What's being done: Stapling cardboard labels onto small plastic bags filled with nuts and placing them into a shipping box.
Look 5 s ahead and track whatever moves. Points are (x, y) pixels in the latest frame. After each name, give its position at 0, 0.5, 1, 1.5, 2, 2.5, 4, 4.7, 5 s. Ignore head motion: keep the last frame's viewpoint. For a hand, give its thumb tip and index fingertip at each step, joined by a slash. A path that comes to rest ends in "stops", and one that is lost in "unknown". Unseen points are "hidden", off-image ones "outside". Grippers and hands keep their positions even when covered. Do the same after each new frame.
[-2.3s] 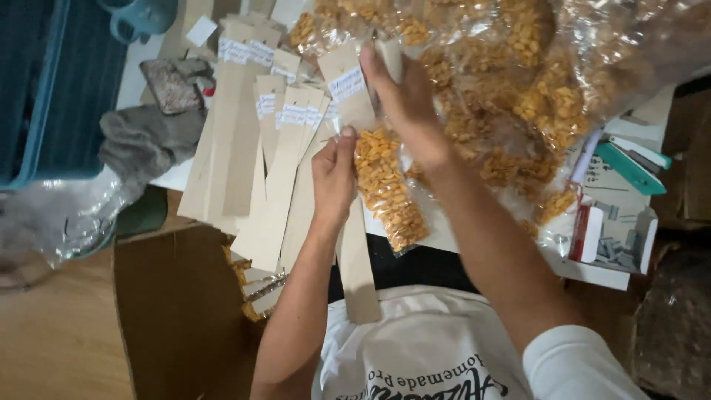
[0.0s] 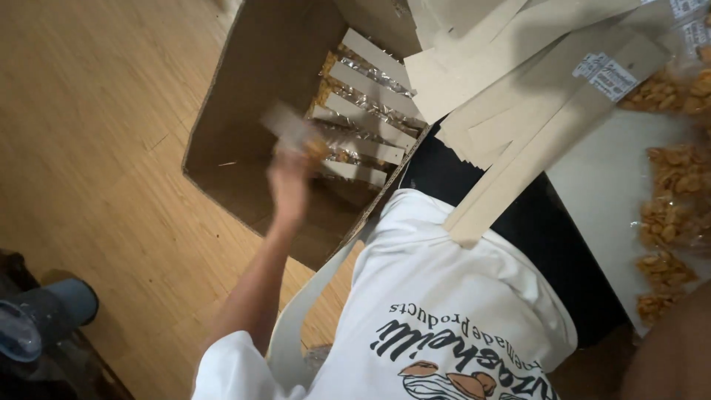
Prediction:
labelled cardboard strip: (535, 153) (535, 153) (560, 139) (550, 126) outside outside outside outside outside
small bag of nuts: hidden hidden hidden hidden hidden outside outside (708, 151) outside
left hand: (308, 169)/(312, 167) (405, 124)/(410, 119) (510, 224)/(507, 159) (497, 191)/(476, 168) (662, 101)/(652, 83) outside outside outside outside/(697, 88)

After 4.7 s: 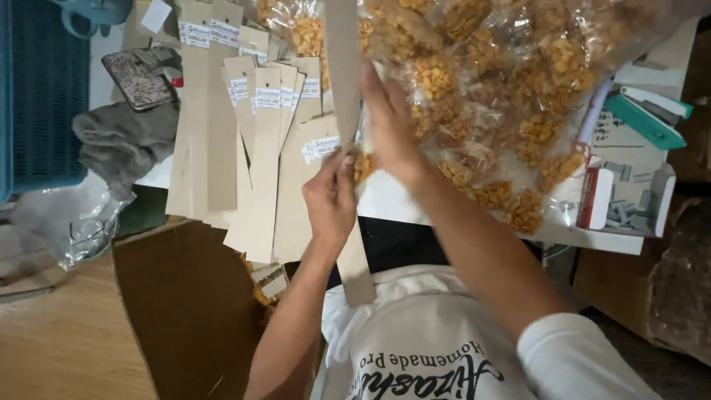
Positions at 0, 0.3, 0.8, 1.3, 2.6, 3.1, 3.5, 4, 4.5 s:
beige stapler: (375, 94) (407, 97) (364, 90) (345, 69) (378, 42) (382, 81) (366, 65) (415, 60) (376, 83)
labelled cardboard strip: (343, 67) (261, 77) (310, 75) (309, 72) (337, 73) (328, 76) (330, 83) (305, 86) (327, 87)
small bag of nuts: (362, 167) (337, 170) hidden hidden hidden hidden hidden hidden hidden
small bag of nuts: hidden hidden (354, 159) (339, 158) hidden hidden hidden hidden hidden
small bag of nuts: hidden hidden hidden hidden hidden (357, 138) (366, 154) (359, 154) hidden
left hand: (342, 160)/(351, 154) (307, 139)/(300, 171) (319, 135)/(346, 138) (321, 147)/(337, 148) (348, 139)/(349, 167) (318, 125)/(347, 116) (344, 132)/(354, 152) (332, 135)/(323, 128) (336, 131)/(350, 145)
right hand: (361, 71)/(341, 88) (417, 87)/(405, 66) (339, 110)/(357, 100) (331, 45)/(361, 46) (366, 33)/(374, 47) (369, 106)/(371, 84) (346, 45)/(344, 49) (422, 81)/(412, 49) (353, 98)/(363, 91)

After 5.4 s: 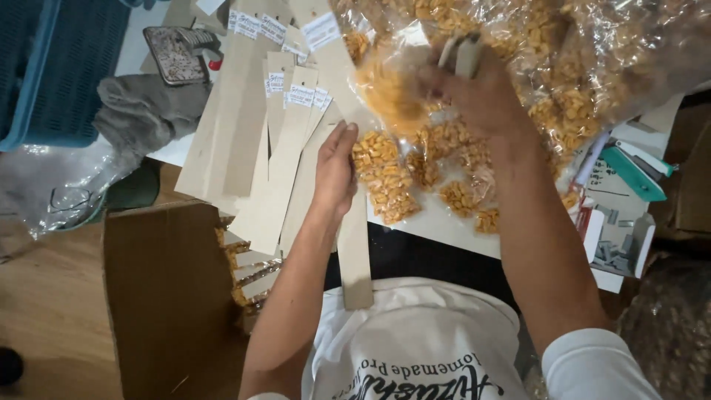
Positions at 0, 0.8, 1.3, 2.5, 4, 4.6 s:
beige stapler: (460, 56) (440, 103) (428, 76) (415, 92) (519, 105) (450, 74)
labelled cardboard strip: (344, 89) (392, 79) (402, 91) (385, 103) (401, 110) (424, 116)
small bag of nuts: (391, 89) (403, 151) (408, 149) hidden hidden hidden
small bag of nuts: hidden hidden hidden (391, 125) (405, 145) hidden
small bag of nuts: hidden hidden hidden hidden (456, 143) (428, 142)
left hand: (354, 129)/(347, 124) (386, 113)/(385, 114) (396, 131)/(402, 149) (349, 109)/(394, 116) (393, 115)/(387, 109) (419, 123)/(402, 156)
right hand: (416, 67)/(422, 78) (432, 129)/(434, 100) (438, 32)/(413, 70) (401, 109)/(407, 94) (489, 121)/(464, 110) (466, 28)/(430, 61)

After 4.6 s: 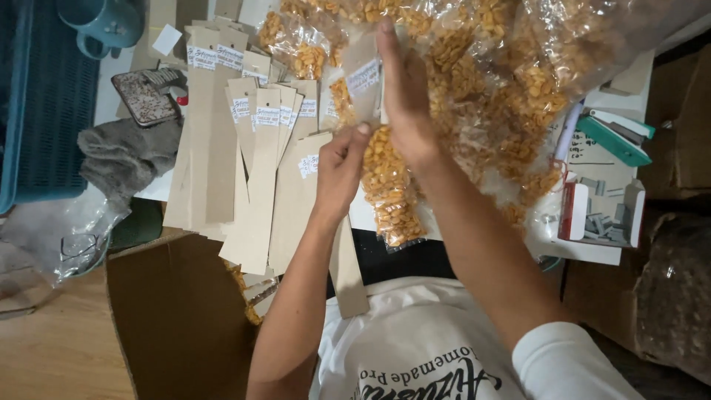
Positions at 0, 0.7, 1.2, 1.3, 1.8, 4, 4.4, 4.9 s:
beige stapler: (389, 78) (386, 76) (372, 83) (371, 83) (365, 76) outside (392, 12) (442, 144)
labelled cardboard strip: (372, 122) (348, 136) (355, 140) (351, 139) (350, 144) hidden hidden hidden
labelled cardboard strip: (345, 250) (345, 250) (345, 250) (345, 250) (345, 250) (345, 250) (345, 250) (333, 223)
small bag of nuts: (381, 147) (356, 147) hidden hidden hidden hidden hidden hidden
small bag of nuts: hidden hidden (334, 107) (335, 109) (349, 137) hidden hidden hidden
left hand: (368, 130)/(360, 164) (328, 125)/(322, 119) (306, 120)/(346, 112) (311, 118)/(350, 117) (327, 121)/(348, 135) (350, 174)/(329, 135) (343, 176)/(324, 143) (363, 281)/(324, 251)
right hand: (390, 32)/(370, 67) (380, 80)/(385, 72) (357, 103)/(357, 97) (361, 104)/(360, 97) (339, 88)/(357, 91) outside (379, 38)/(382, 2) (424, 149)/(448, 138)

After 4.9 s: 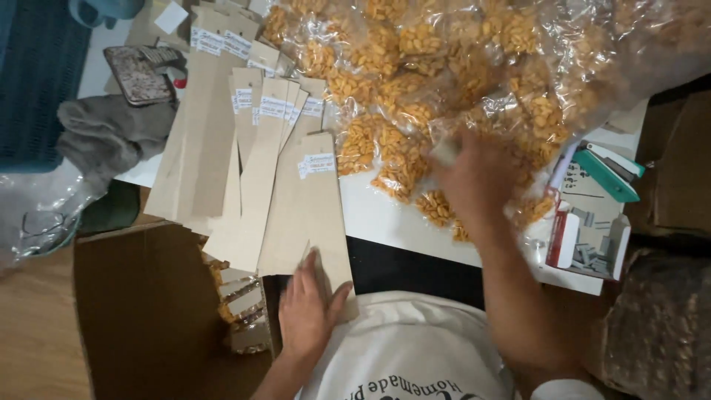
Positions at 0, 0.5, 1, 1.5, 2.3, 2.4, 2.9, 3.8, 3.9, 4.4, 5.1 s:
beige stapler: (444, 153) (453, 159) (402, 168) (397, 110) (426, 109) (404, 108) (401, 101) (417, 133) (398, 114) (420, 117) (468, 86)
labelled cardboard strip: (324, 222) (283, 197) (353, 94) (359, 81) (338, 68) (347, 68) (375, 72) (349, 80) (356, 80) (313, 82) (333, 93)
small bag of nuts: hidden hidden (367, 203) (369, 169) (361, 159) hidden hidden hidden hidden hidden hidden
small bag of nuts: hidden hidden hidden hidden (430, 145) (372, 161) (381, 165) hidden hidden hidden hidden
left hand: (350, 284)/(313, 250) (294, 279)/(298, 271) (363, 180)/(372, 163) (353, 159)/(345, 151) (342, 136)/(343, 128) (328, 128)/(369, 140) (376, 153)/(385, 161) (352, 142)/(357, 166) (359, 147)/(353, 177) (337, 157)/(339, 155) (346, 149)/(352, 140)
right hand: (425, 156)/(450, 148) (442, 164)/(460, 150) (380, 176)/(383, 159) (421, 69)/(379, 99) (394, 119)/(396, 126) (377, 121)/(389, 124) (413, 57)/(377, 82) (384, 121)/(390, 121) (415, 81)/(393, 94) (436, 129)/(421, 88) (450, 83)/(460, 80)

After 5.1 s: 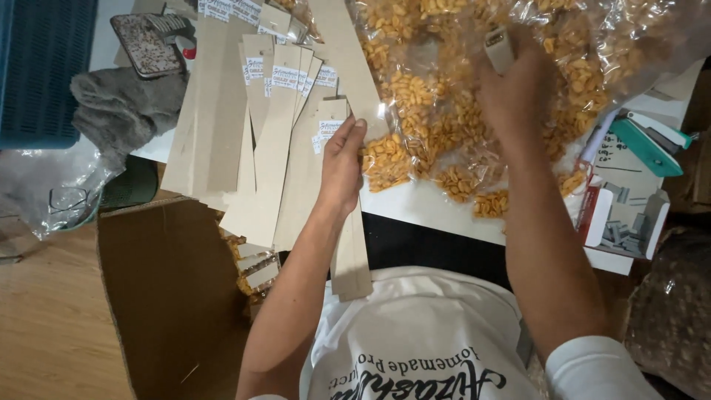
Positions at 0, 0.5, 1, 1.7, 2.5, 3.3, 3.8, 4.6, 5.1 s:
beige stapler: (499, 50) (409, 91) (414, 51) (403, 74) (406, 188) (422, 99) (433, 159) (456, 92) (558, 101)
labelled cardboard strip: (349, 61) (357, 66) (371, 68) (354, 69) (370, 84) (400, 95) (386, 95) (427, 100) (388, 91)
small bag of nuts: hidden hidden hidden hidden (401, 127) (400, 172) (398, 152) hidden hidden
left hand: (363, 123)/(370, 113) (368, 122)/(382, 135) (368, 122)/(374, 150) (360, 118)/(367, 115) (368, 129)/(375, 122) (396, 154)/(380, 185) (379, 124)/(374, 116) (420, 151)/(425, 138) (385, 114)/(373, 104)
right hand: (478, 47)/(490, 43) (383, 107)/(395, 108) (404, 34)/(405, 79) (377, 84)/(387, 89) (412, 160)/(410, 163) (437, 61)/(411, 102) (449, 127)/(444, 124) (475, 53)/(434, 79) (504, 121)/(505, 122)

